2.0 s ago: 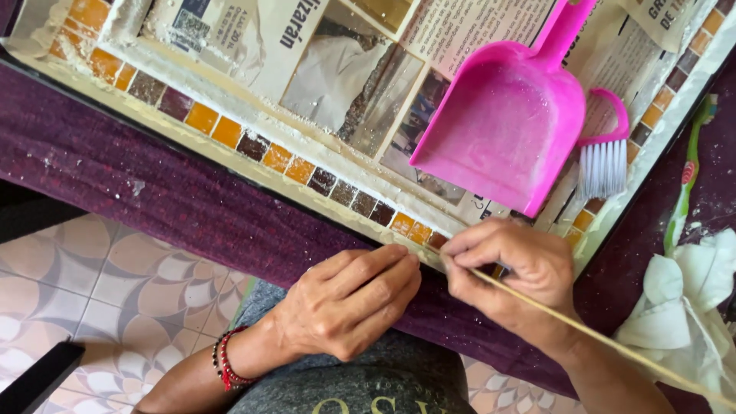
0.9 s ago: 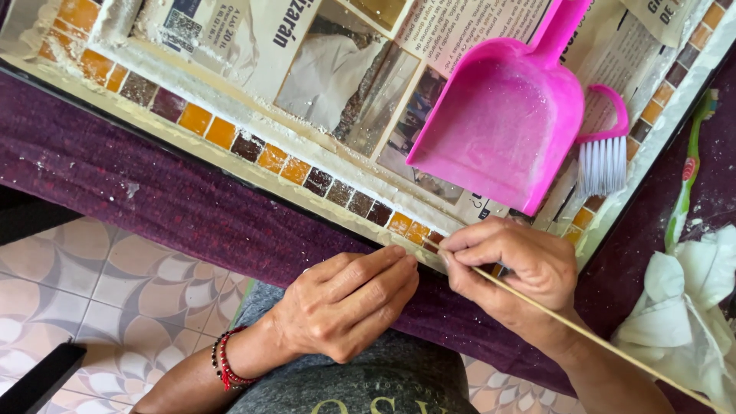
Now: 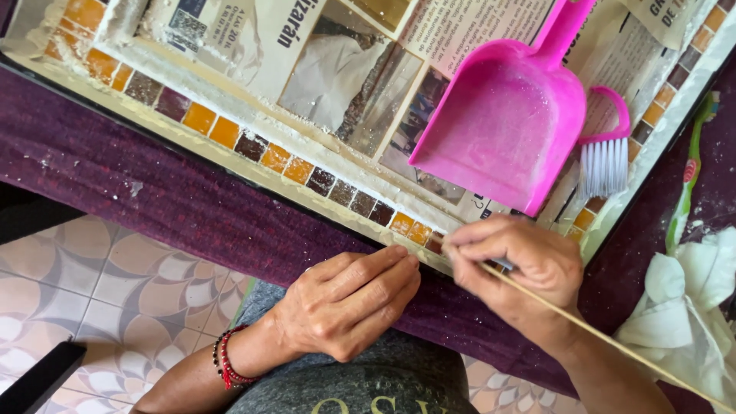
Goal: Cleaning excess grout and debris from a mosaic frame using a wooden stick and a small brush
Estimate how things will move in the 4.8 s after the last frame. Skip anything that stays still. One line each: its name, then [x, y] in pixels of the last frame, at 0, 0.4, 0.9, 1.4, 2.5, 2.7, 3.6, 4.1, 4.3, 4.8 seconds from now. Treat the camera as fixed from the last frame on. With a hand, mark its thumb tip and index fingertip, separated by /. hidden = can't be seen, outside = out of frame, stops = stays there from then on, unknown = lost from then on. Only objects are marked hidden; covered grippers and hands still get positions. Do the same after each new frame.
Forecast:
thin wooden stick: [587, 330] [578, 330] [586, 320] [580, 327] [655, 393] [620, 373] [572, 343] [480, 328] [509, 336] [504, 330]
left hand: [402, 299]/[417, 277] [400, 299]/[418, 278] [405, 295]/[417, 277] [398, 307]/[411, 284] [455, 325]/[433, 261] [470, 321]/[455, 267] [473, 317]/[452, 247] [418, 324]/[400, 269] [403, 327]/[390, 272] [391, 324]/[382, 271]
right hand: [444, 255]/[459, 265] [437, 255]/[457, 264] [448, 251]/[457, 258] [430, 246]/[449, 253] [529, 307]/[547, 304] [528, 310]/[543, 320] [531, 324]/[531, 313] [423, 325]/[451, 285] [448, 321]/[473, 297] [452, 319]/[477, 298]

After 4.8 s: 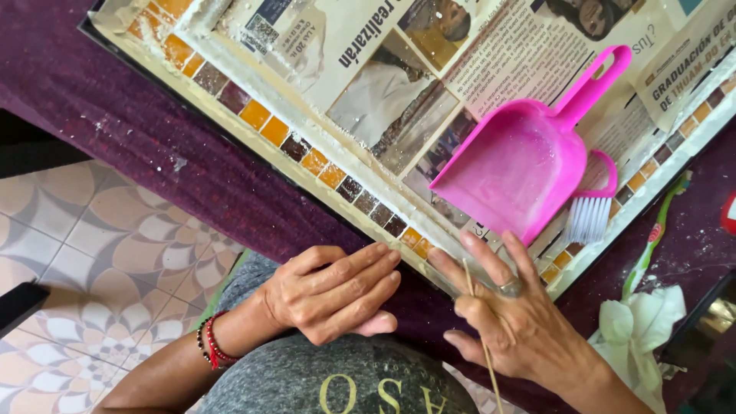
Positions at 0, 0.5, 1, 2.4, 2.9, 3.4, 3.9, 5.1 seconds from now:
thin wooden stick: [484, 343] [473, 341] [455, 332] [493, 303] [495, 302] [493, 307] [489, 307] [485, 317]
left hand: [399, 324]/[396, 277] [394, 320]/[396, 276] [391, 319]/[394, 276] [386, 292]/[390, 268] [387, 292]/[390, 268] [387, 292]/[391, 267] [387, 291]/[391, 267] [395, 293]/[398, 266]
right hand: [440, 326]/[466, 312] [431, 318]/[449, 302] [417, 304]/[431, 288] [414, 233]/[433, 252] [410, 230]/[425, 248] [409, 235]/[427, 252] [406, 235]/[421, 250] [415, 245]/[430, 261]

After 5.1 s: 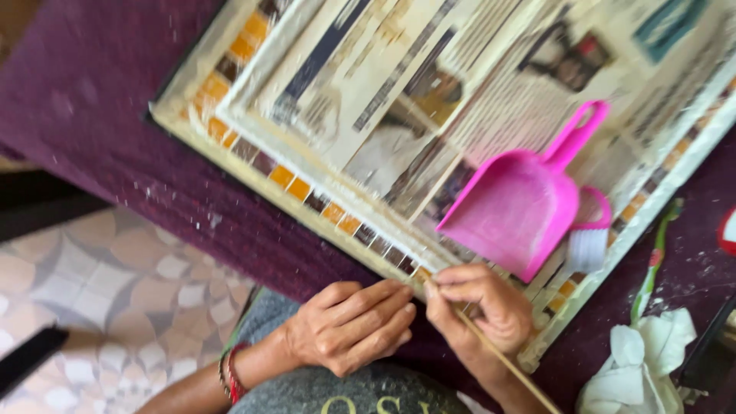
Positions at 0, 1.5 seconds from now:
thin wooden stick: [495, 350] [543, 243]
left hand: [411, 330]/[412, 305] [451, 410]/[484, 359]
right hand: [426, 284]/[440, 298] [526, 342]/[542, 333]

